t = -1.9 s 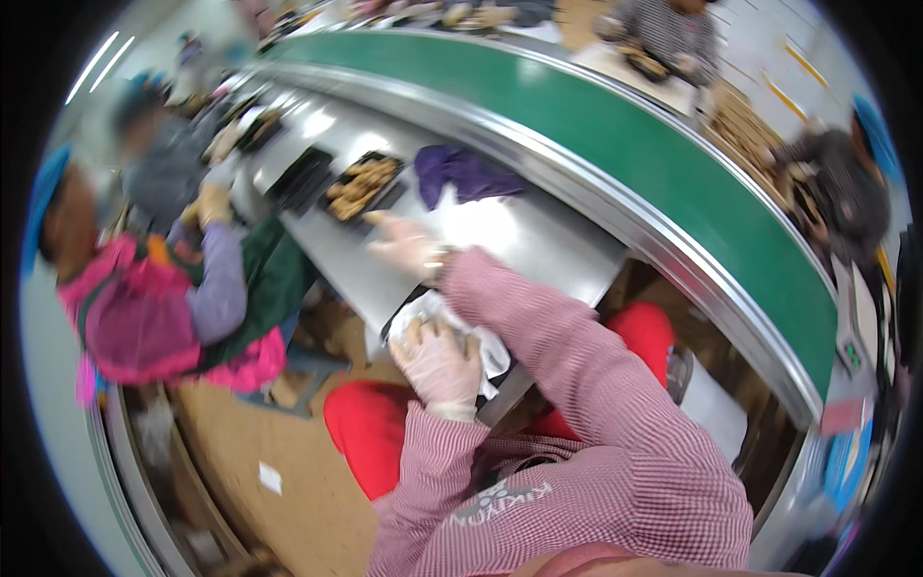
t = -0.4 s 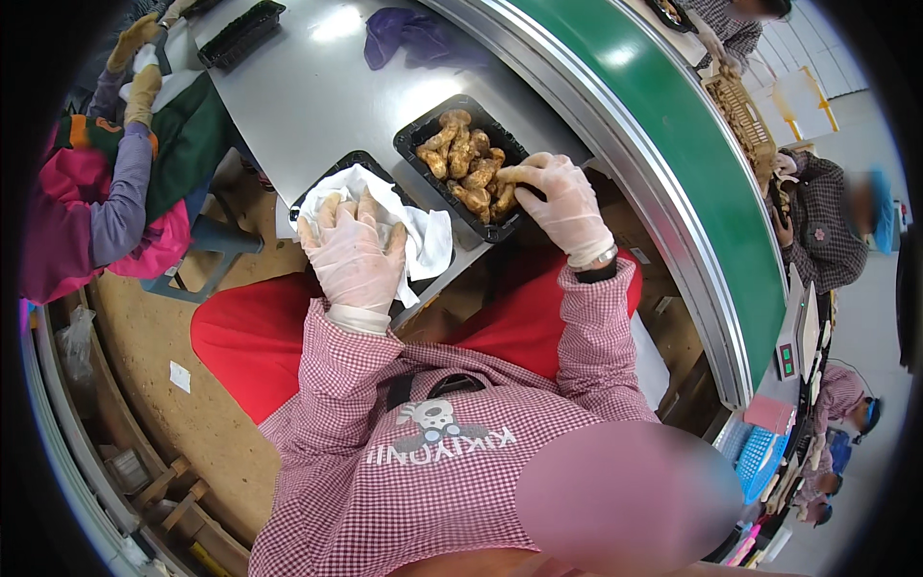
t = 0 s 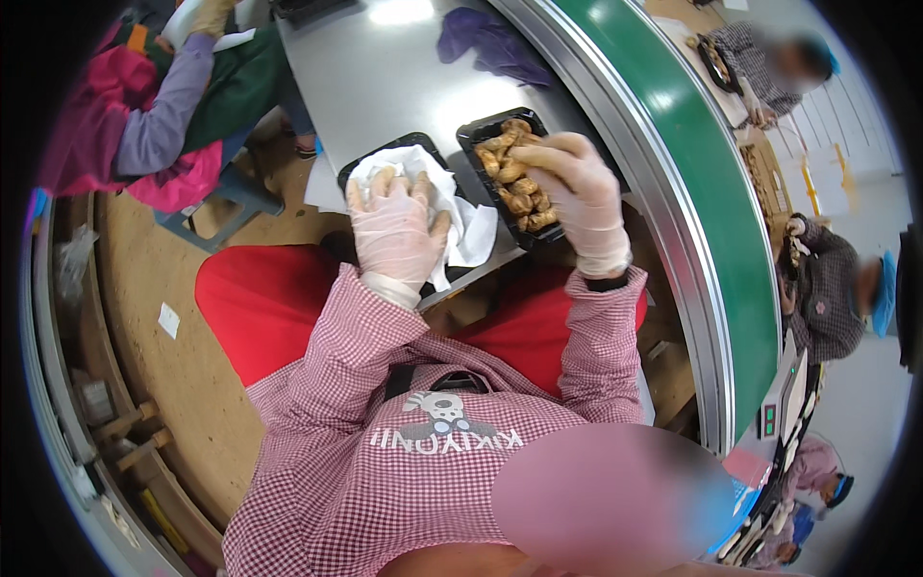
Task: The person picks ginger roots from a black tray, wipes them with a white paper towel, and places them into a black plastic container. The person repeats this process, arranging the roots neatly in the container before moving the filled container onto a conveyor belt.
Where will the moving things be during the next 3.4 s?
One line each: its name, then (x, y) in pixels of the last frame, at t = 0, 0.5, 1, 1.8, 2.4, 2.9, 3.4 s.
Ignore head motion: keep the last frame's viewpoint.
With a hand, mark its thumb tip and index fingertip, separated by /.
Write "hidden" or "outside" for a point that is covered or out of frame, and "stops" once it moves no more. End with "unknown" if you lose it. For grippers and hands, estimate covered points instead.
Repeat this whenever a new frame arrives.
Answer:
ginger root: (519, 149) (413, 173) (430, 171) stops
left hand: (441, 214)/(419, 179) (430, 221)/(417, 185) (435, 223)/(416, 196) (420, 214)/(408, 188) (419, 203)/(412, 187) (413, 202)/(417, 175) (411, 204)/(416, 182)
right hand: (528, 172)/(519, 155) (424, 184)/(429, 178) (474, 155)/(464, 142) (444, 210)/(443, 193) (434, 200)/(430, 174) (433, 215)/(428, 202) (543, 158)/(529, 140)

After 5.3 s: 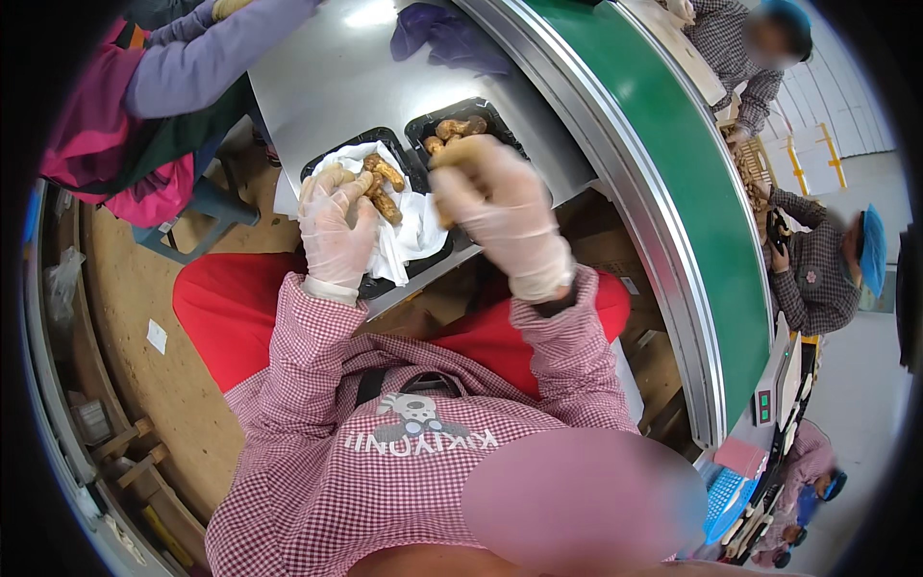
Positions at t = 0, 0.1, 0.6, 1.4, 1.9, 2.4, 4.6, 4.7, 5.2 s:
ginger root: (444, 205) (403, 220) (418, 222) stops
left hand: (362, 203)/(366, 181) (362, 200)/(366, 180) (359, 202)/(368, 181) (359, 200)/(363, 180) (357, 200)/(365, 179) (359, 200)/(368, 178) (434, 149)/(403, 125) (435, 151)/(402, 126) (485, 166)/(440, 130)
right hand: (442, 176)/(450, 176) (392, 207)/(411, 201) (475, 199)/(484, 188) (526, 193)/(510, 172) (510, 201)/(496, 166) (491, 195)/(478, 159) (420, 188)/(424, 171) (396, 174)/(396, 152) (267, 162)/(260, 139)

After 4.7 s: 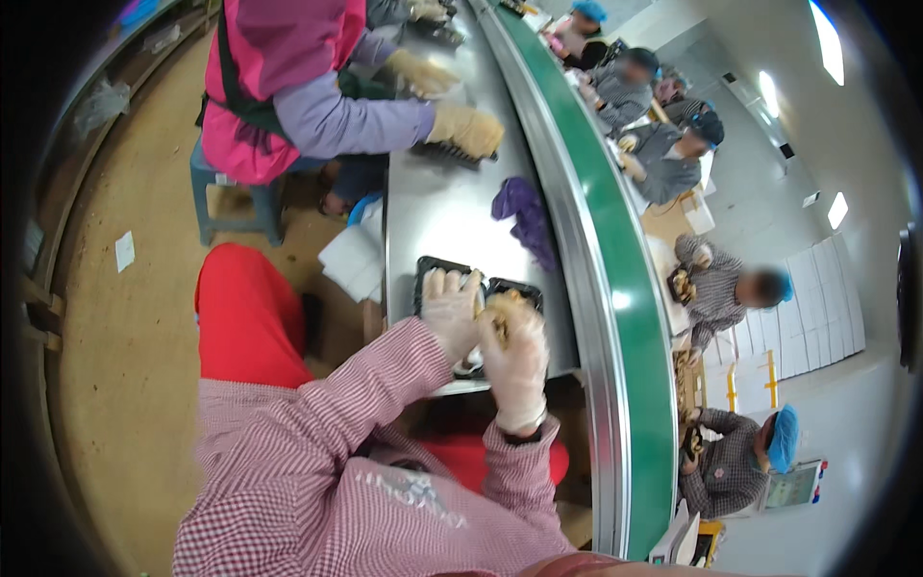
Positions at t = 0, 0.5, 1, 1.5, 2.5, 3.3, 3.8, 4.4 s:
long white paper towel: hidden hidden hidden hidden (426, 406) (466, 367) (444, 306) (455, 276)
left hand: (490, 306)/(475, 273) (516, 334)/(498, 292) (489, 342)/(481, 295) (453, 332)/(460, 284) (464, 324)/(475, 277) (468, 341)/(492, 331) (419, 239)/(439, 230) (435, 320)/(442, 288)
right hand: (486, 315)/(494, 301) (434, 250)/(432, 227) (468, 388)/(475, 374) (444, 341)/(452, 328) (443, 388)/(443, 376) (499, 373)/(504, 336) (475, 345)/(469, 330) (465, 312)/(486, 285)

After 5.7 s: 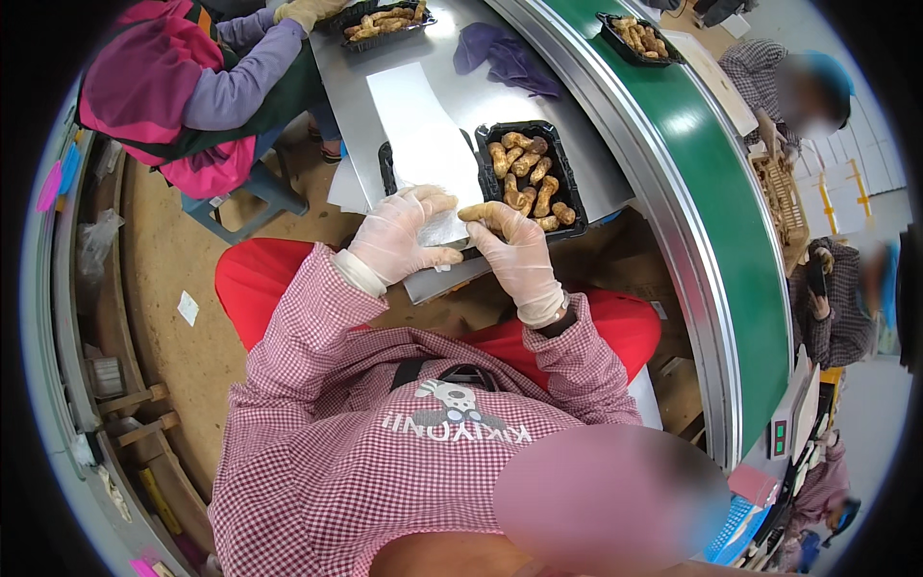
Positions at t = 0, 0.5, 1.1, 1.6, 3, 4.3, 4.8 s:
ginger root: hidden hidden hidden (520, 197) (458, 243) (450, 244) (450, 244)
ginger root: hidden hidden hidden hidden (532, 180) (432, 229) (436, 232)
left hand: (441, 251)/(451, 203) (420, 230)/(447, 208) (421, 269)/(425, 248) (440, 274)/(452, 247) (442, 271)/(438, 239) (426, 235)/(426, 223) (423, 239)/(430, 214)
right hand: (470, 227)/(463, 217) (471, 237)/(466, 229) (466, 249)/(466, 241) (513, 207)/(508, 188) (543, 194)/(530, 159) (471, 183)/(481, 139) (464, 195)/(468, 142)

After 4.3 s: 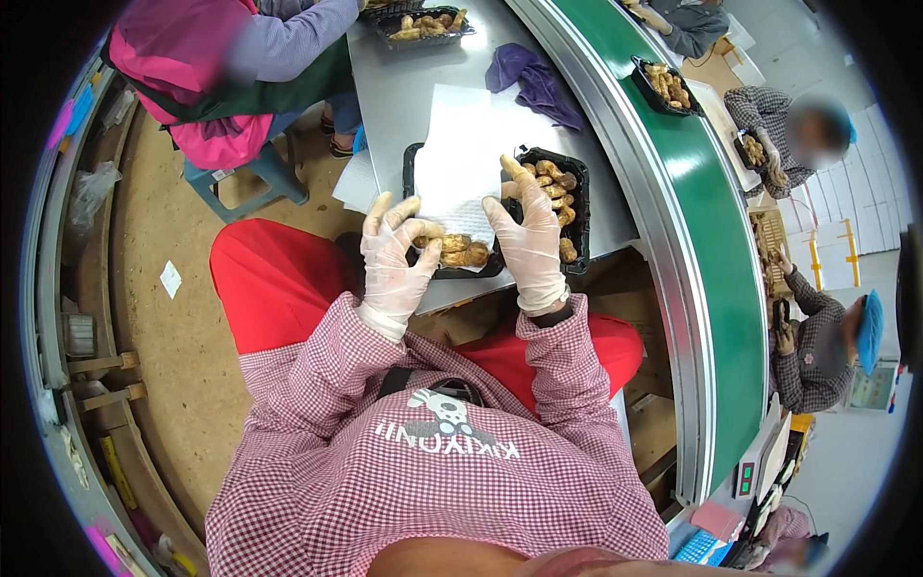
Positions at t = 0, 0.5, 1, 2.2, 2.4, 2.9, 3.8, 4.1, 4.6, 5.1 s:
ginger root: hidden hidden (532, 187) (469, 229) stops
ginger root: hidden hidden hidden (525, 190) (539, 181) (440, 218) hidden hidden hidden hidden
ginger root: hidden hidden hidden hidden hidden hidden hidden hidden (551, 175) (467, 209)
left hand: (435, 246)/(438, 235) (432, 250)/(445, 227) (434, 249)/(457, 231) (435, 252)/(445, 231) (436, 254)/(437, 224) (421, 227)/(420, 213) (428, 230)/(429, 207) (419, 227)/(436, 206) (421, 230)/(450, 208) (429, 224)/(440, 192)
right hand: (489, 203)/(506, 161) (480, 213)/(493, 162) (534, 187)/(532, 169) (530, 195)/(518, 181) (535, 186)/(537, 173) (451, 228)/(446, 211) (472, 191)/(475, 152) (481, 200)/(490, 158) (545, 184)/(550, 166) (490, 211)/(480, 203)

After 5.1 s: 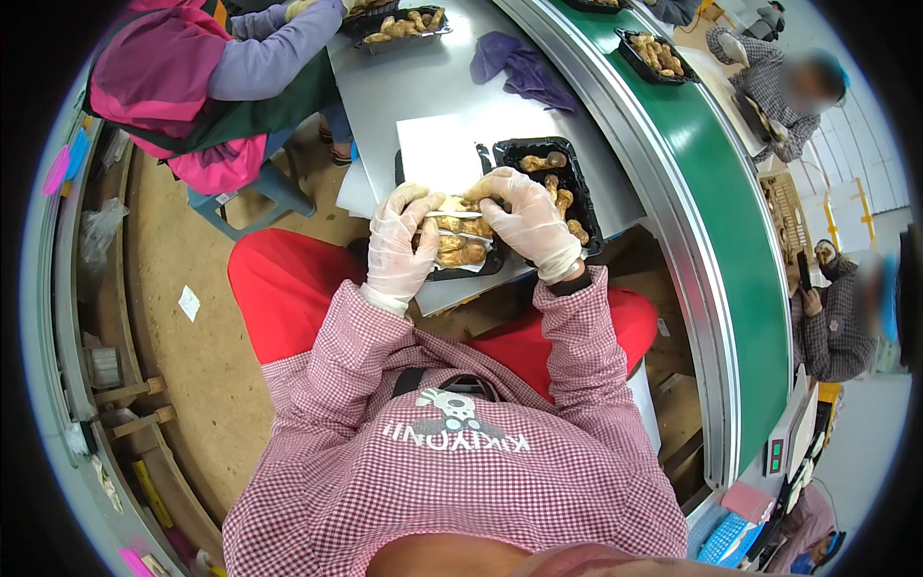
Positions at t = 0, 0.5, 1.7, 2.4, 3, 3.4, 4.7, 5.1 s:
ginger root: (542, 162) (542, 162) (428, 195) (441, 195) stops
ginger root: (577, 232) (577, 232) (577, 232) (577, 232) (577, 232) hidden (457, 181) (455, 176)
ginger root: (562, 203) (562, 203) (562, 203) (562, 203) (562, 203) (562, 203) (535, 170) (537, 143)
left hand: (426, 225)/(432, 191) (429, 227)/(439, 199) (406, 210)/(405, 188) (427, 203)/(423, 188) (417, 199)/(427, 171) (436, 205)/(446, 185) (437, 203)/(433, 182) (423, 192)/(426, 173)
right hand: (485, 203)/(473, 197) (478, 209)/(465, 194) (439, 198)/(450, 186) (455, 177)/(473, 134) (464, 180)/(465, 138) (554, 197)/(560, 182) (523, 180)/(529, 172) (527, 148)/(533, 138)

